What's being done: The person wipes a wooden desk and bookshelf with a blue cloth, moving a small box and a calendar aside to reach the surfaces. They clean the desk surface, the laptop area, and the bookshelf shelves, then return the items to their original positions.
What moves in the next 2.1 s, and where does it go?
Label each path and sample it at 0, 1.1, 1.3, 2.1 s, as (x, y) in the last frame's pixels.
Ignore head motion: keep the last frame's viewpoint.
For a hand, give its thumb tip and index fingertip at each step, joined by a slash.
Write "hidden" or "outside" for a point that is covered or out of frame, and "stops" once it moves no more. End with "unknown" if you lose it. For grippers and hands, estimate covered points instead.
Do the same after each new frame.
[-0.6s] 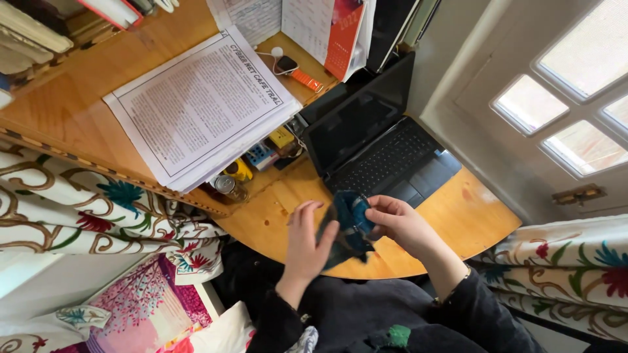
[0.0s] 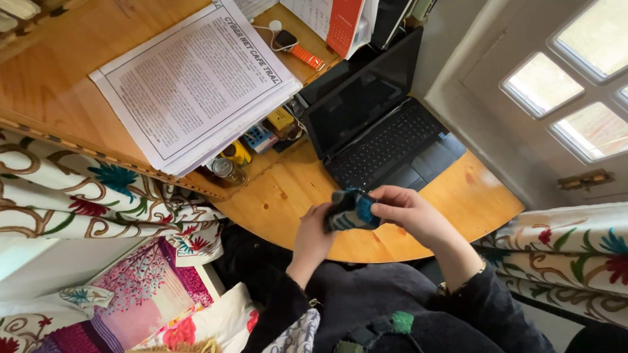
blue patterned cloth: (351, 211) (360, 215) (356, 218) (340, 218)
left hand: (339, 226)/(335, 206) (332, 225)/(332, 222) (319, 214)/(320, 214) (330, 221)/(330, 207)
right hand: (371, 209)/(364, 199) (390, 199)/(383, 196) (380, 208)/(375, 204) (349, 226)/(346, 210)

